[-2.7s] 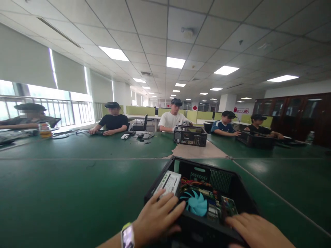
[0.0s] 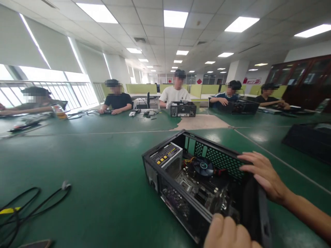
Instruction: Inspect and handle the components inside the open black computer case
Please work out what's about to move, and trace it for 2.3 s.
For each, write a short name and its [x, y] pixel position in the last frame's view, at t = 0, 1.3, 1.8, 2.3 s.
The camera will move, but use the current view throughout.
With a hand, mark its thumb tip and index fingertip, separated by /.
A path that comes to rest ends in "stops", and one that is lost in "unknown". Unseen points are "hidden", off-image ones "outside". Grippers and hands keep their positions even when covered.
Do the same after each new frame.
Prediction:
black computer case with dark blue fan and yellow-labelled power supply: [204, 186] [211, 201] [206, 196] [196, 169]
right hand: [254, 174]/[243, 169] [213, 189]/[211, 153] [211, 185]/[196, 157] [206, 172]/[205, 161]

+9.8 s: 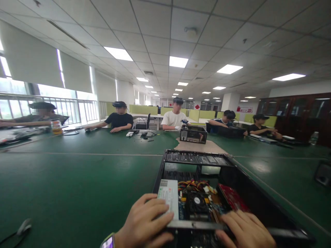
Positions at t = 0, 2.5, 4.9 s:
black computer case with turquoise fan: hidden [279, 224] [194, 172]
left hand: [168, 228]/[175, 214] [149, 228]/[145, 208] [169, 178]/[163, 162]
right hand: [211, 209]/[214, 203] [315, 247]/[305, 220] [198, 174]/[198, 165]

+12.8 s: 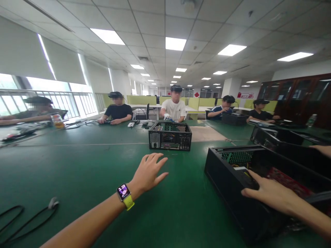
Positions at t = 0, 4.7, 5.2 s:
black computer case with red graphics card: [264, 189] [223, 194] [213, 192]
left hand: [167, 171]/[168, 158] [195, 201]/[182, 189] [172, 194]/[172, 187]
right hand: [239, 189]/[243, 172] outside/[214, 236] unknown

